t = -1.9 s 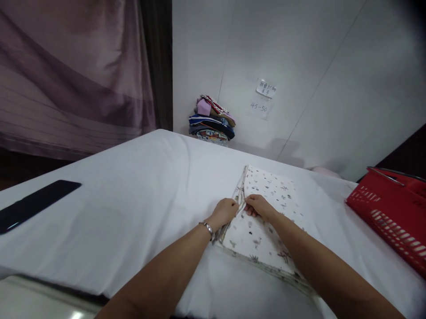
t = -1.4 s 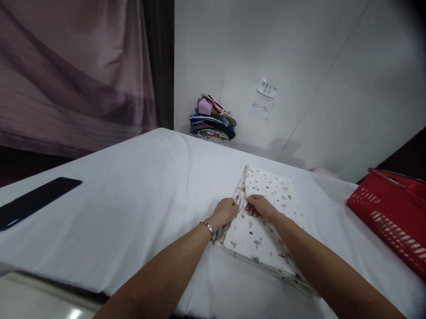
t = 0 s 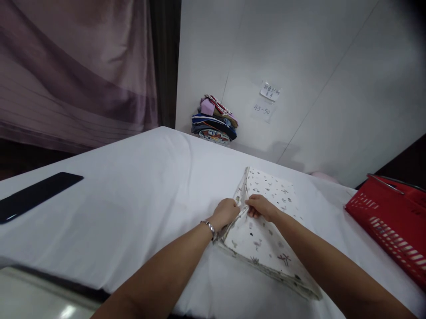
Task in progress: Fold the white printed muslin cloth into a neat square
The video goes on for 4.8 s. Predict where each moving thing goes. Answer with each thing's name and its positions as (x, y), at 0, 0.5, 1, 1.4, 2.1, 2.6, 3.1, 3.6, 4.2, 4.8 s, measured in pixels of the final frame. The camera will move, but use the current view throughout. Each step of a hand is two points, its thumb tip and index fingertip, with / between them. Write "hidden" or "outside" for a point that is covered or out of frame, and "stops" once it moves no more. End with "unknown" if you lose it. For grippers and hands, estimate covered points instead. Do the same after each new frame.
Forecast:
white printed muslin cloth: (268, 226) (269, 226) (268, 226) (267, 223) (265, 219) (262, 220) (263, 220) (260, 212) stops
left hand: (237, 209)/(237, 214) (244, 205)/(243, 213) (243, 212)/(243, 209) (245, 214)/(244, 212) (245, 216)/(244, 213) (235, 207)/(234, 208) stops
right hand: (246, 203)/(248, 204) (242, 203)/(244, 206) (244, 188)/(248, 193) (241, 186)/(247, 185) unknown

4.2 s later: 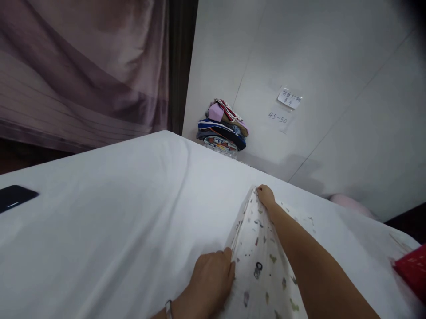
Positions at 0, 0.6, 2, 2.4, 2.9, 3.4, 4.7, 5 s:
white printed muslin cloth: (266, 261) (267, 263) (273, 274) (273, 275) (273, 275) (272, 275) (267, 274) (269, 280)
right hand: (258, 190)/(256, 191) (258, 189)/(257, 190) (256, 206)/(250, 205) (256, 205)/(252, 209) (253, 206)/(246, 207) (255, 206)/(251, 209) (249, 198)/(253, 191) (250, 200)/(254, 193)

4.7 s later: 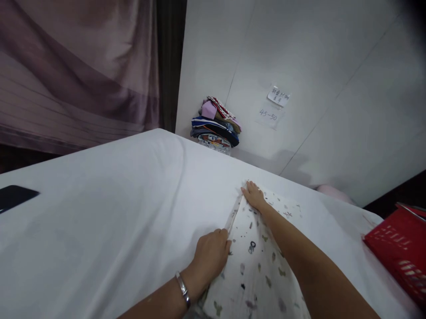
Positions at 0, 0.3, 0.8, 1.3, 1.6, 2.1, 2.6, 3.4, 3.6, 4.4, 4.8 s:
white printed muslin cloth: (259, 252) (260, 256) (266, 263) (266, 266) (267, 265) (278, 276) (285, 288) (282, 288) (283, 289) (285, 292) (284, 289)
left hand: (227, 240)/(226, 242) (228, 241)/(225, 244) (229, 238)/(223, 244) (230, 241)/(225, 244) (230, 242)/(226, 243) (234, 249)/(224, 252) (222, 299)/(206, 302) (206, 282)/(200, 290) (200, 282)/(195, 292) (207, 302)/(198, 311) (199, 294)/(195, 304)
right hand: (242, 190)/(246, 183) (244, 191)/(247, 185) (286, 217)/(289, 211) (270, 254)/(273, 236) (268, 292)/(268, 261) outside/(258, 313) outside outside outside outside outside

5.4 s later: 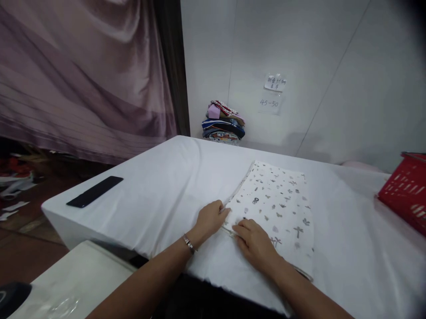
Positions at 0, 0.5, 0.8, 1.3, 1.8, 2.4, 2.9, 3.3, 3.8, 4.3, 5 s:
left hand: (228, 209)/(222, 214) (234, 201)/(229, 204) (232, 200)/(228, 205) (232, 200)/(230, 197) (233, 200)/(231, 201) (233, 200)/(231, 203) (231, 200)/(230, 202) (231, 200)/(229, 202) (230, 201)/(228, 205) (245, 186)/(241, 187) (244, 184)/(241, 186)
right hand: (239, 237)/(232, 233) (239, 236)/(233, 233) (239, 237)/(234, 234) (281, 245)/(273, 226) (304, 275)/(299, 251) (312, 275)/(296, 250) (314, 280)/(301, 264) (296, 234)/(292, 215) unknown

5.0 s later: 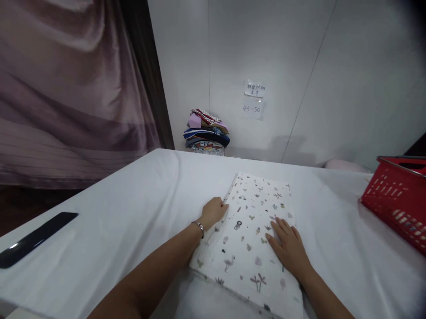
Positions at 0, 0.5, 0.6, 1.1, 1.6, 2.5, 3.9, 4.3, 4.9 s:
left hand: (226, 206)/(222, 208) (226, 200)/(225, 203) (227, 200)/(225, 203) (229, 195)/(227, 198) (233, 190)/(230, 192) (235, 184)/(232, 186) (212, 230)/(220, 218) (223, 234)/(228, 220) unknown
right hand: (269, 236)/(271, 223) (273, 235)/(272, 225) (277, 234)/(274, 225) (276, 233)/(274, 224) (276, 233)/(274, 224) (275, 234)/(274, 225) (276, 234)/(275, 225) (276, 233)/(276, 225) (270, 216)/(275, 204)

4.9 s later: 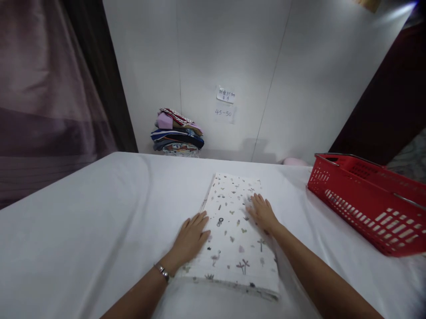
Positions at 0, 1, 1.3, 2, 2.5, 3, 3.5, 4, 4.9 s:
white printed muslin cloth: (233, 230) (233, 231) (232, 231) (242, 189) (239, 190) (237, 193) (238, 193) (237, 191) (241, 266)
right hand: (249, 209)/(251, 199) (280, 281)/(263, 261) (275, 278)/(262, 259) (270, 179)/(267, 181) (261, 176)/(258, 178) (253, 175)/(257, 177) (254, 179)/(258, 180) (255, 173)/(257, 169) outside/(292, 304)

